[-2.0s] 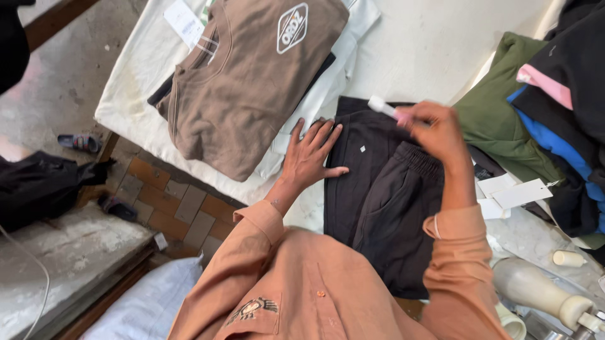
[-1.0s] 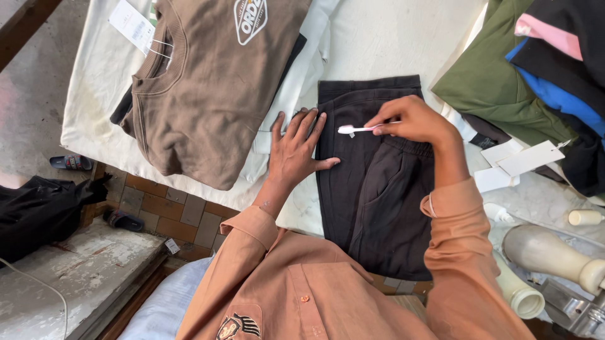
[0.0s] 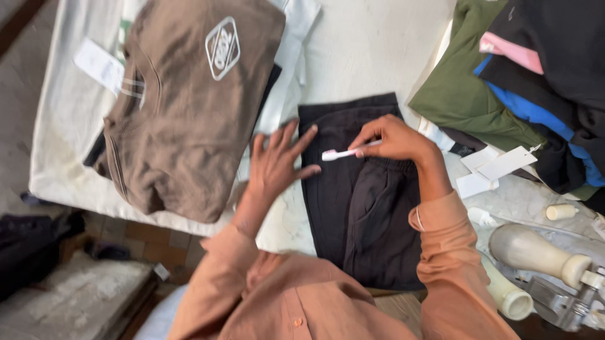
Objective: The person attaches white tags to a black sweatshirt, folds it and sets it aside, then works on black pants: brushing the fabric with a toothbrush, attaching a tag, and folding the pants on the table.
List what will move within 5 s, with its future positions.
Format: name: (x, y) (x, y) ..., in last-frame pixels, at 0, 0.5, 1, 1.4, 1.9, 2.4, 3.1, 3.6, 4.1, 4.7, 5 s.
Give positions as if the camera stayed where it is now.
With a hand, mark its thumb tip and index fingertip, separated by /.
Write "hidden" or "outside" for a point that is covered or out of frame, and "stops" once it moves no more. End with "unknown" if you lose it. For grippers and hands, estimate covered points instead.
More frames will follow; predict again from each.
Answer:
pink and white toothbrush: (352, 151) (357, 110) (418, 103) (434, 139) (452, 179) stops
left hand: (320, 179)/(314, 130) (318, 179)/(311, 123) (316, 176)/(310, 121) (317, 166)/(308, 118) (317, 164)/(308, 115) (316, 161)/(309, 113) (334, 170)/(336, 122) (331, 140)/(336, 120) (333, 152)/(340, 123) (329, 147)/(339, 121) (321, 127)/(325, 111)
right hand: (358, 156)/(351, 147) (361, 113)/(360, 105) (416, 109)/(419, 101) (431, 154)/(436, 148) (336, 146)/(338, 143) (335, 145)/(342, 145) (343, 150)/(349, 149) (287, 212)/(296, 213) (306, 218)/(308, 215) (350, 238)/(343, 230) (448, 188)/(470, 181)

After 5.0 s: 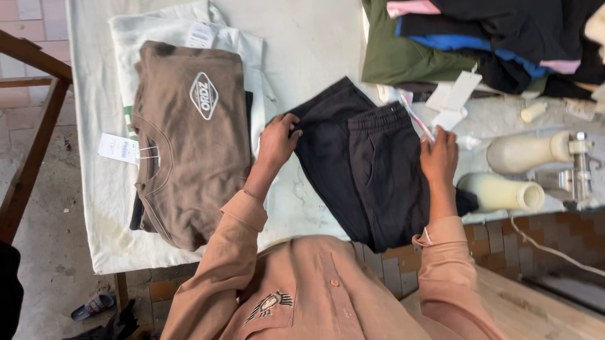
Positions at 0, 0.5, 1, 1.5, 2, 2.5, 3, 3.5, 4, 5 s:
pink and white toothbrush: (418, 119) (362, 151) (340, 134) (422, 99) (422, 111) stops
black sweatpants: (373, 170) (373, 170) (373, 170) (373, 170) (369, 170) (387, 184) (422, 207) (410, 206) (452, 251) (468, 255)
left hand: (299, 132)/(297, 118) (326, 211)/(329, 180) (324, 209)/(326, 181) (304, 189)/(294, 188) (312, 140)/(297, 114) (394, 142)/(387, 114) (415, 232)/(435, 204) (439, 182)/(422, 174) outside (367, 230)/(390, 217)
right hand: (422, 134)/(436, 121) (376, 149)/(373, 143) (345, 126)/(345, 123) (429, 110)/(432, 98) (392, 130)/(403, 125) (424, 138)/(433, 136) (486, 270)/(502, 257) (493, 247)/(510, 234) (550, 339)/(584, 333) outside

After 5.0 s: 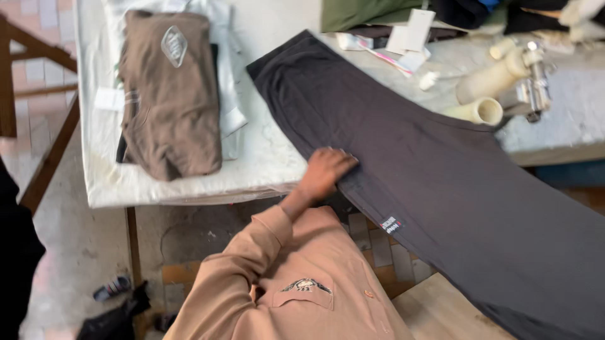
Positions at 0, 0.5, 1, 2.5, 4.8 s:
black sweatpants: (425, 175) (511, 232) (327, 101) (342, 129) (369, 91)
left hand: (341, 176)/(360, 158) (369, 231)/(376, 219) (327, 179)/(327, 170) (356, 228)/(356, 229) unknown
right hand: (585, 256)/outside outside (324, 9)/outside (406, 224)/(402, 208) (585, 224)/(591, 224)

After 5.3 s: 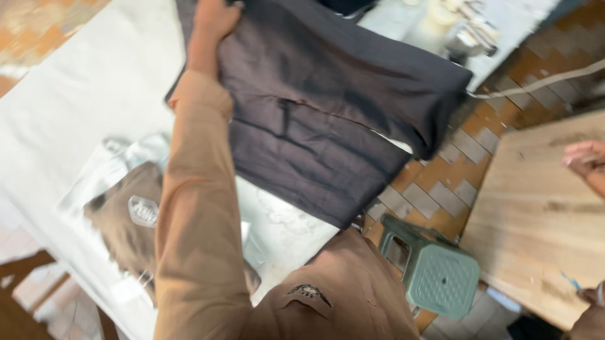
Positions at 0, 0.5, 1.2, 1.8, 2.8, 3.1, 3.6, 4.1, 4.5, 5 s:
black sweatpants: (319, 104) (317, 102) (312, 150) (292, 150) (319, 163) (305, 158) (277, 155) (278, 152) (291, 155) (294, 157)
small white sticker: hidden hidden hidden hidden (432, 210) (379, 188) (345, 180) (345, 161) (351, 161) (350, 157)
right hand: (549, 145)/(559, 141) (446, 96)/(458, 73) (440, 216)/(433, 192) (378, 193)/(371, 190) (448, 187)/(444, 195) (406, 170)/(398, 173) (355, 188)/(349, 171) (350, 155)/(344, 151) (358, 154)/(346, 150) (351, 149)/(353, 153)

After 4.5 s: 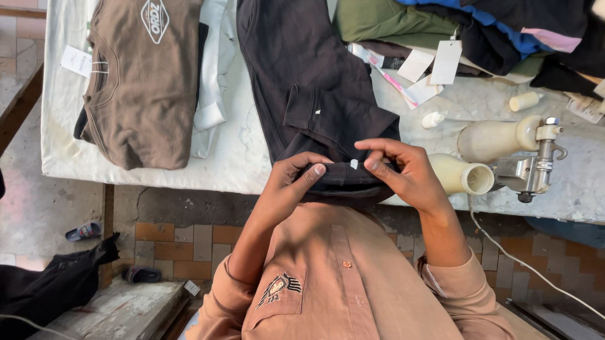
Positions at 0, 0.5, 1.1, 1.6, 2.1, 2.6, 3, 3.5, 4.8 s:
black sweatpants: (320, 109) (319, 112) (323, 108) (321, 109) (316, 105) (320, 114) (327, 131) (328, 138) (324, 136)
left hand: (324, 168)/(333, 165) (324, 165)/(333, 163) (312, 153)/(323, 156) (303, 156)/(314, 160) (306, 161)/(313, 160) (296, 197)/(298, 192) (303, 226)/(299, 216) (309, 237)/(302, 227) (306, 178)/(296, 177)
right hand: (366, 165)/(360, 153) (364, 156)/(362, 161) (425, 126)/(419, 132) (405, 132)/(407, 136) (401, 126)/(411, 114) (377, 197)/(383, 194) (391, 208)/(397, 217) (391, 215)/(401, 227) (352, 238)/(361, 232)

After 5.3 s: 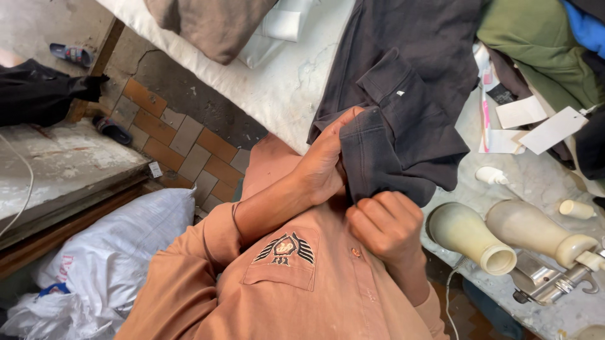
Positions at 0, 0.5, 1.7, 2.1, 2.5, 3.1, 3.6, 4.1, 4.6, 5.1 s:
black sweatpants: (402, 99) (407, 105) (426, 110) (422, 112) (429, 104) (436, 103) (438, 109) (433, 114) (437, 113) (431, 110)
left hand: (363, 119)/(365, 124) (367, 144)/(365, 139) (395, 189)/(386, 182) (394, 186)/(381, 179) (363, 160)/(364, 152) (357, 192)/(369, 195) (365, 195)/(367, 196) (371, 205)/(377, 212) (366, 208)/(371, 214) (366, 207)/(371, 209)
right hand: (355, 212)/(355, 210) (405, 214)/(388, 211) (352, 250)/(375, 214) (356, 251)/(379, 219) (413, 196)/(414, 203) (411, 192)/(416, 188) (403, 202)/(403, 203) (388, 212)/(391, 217) (386, 211)/(388, 213) (383, 213)/(381, 221)

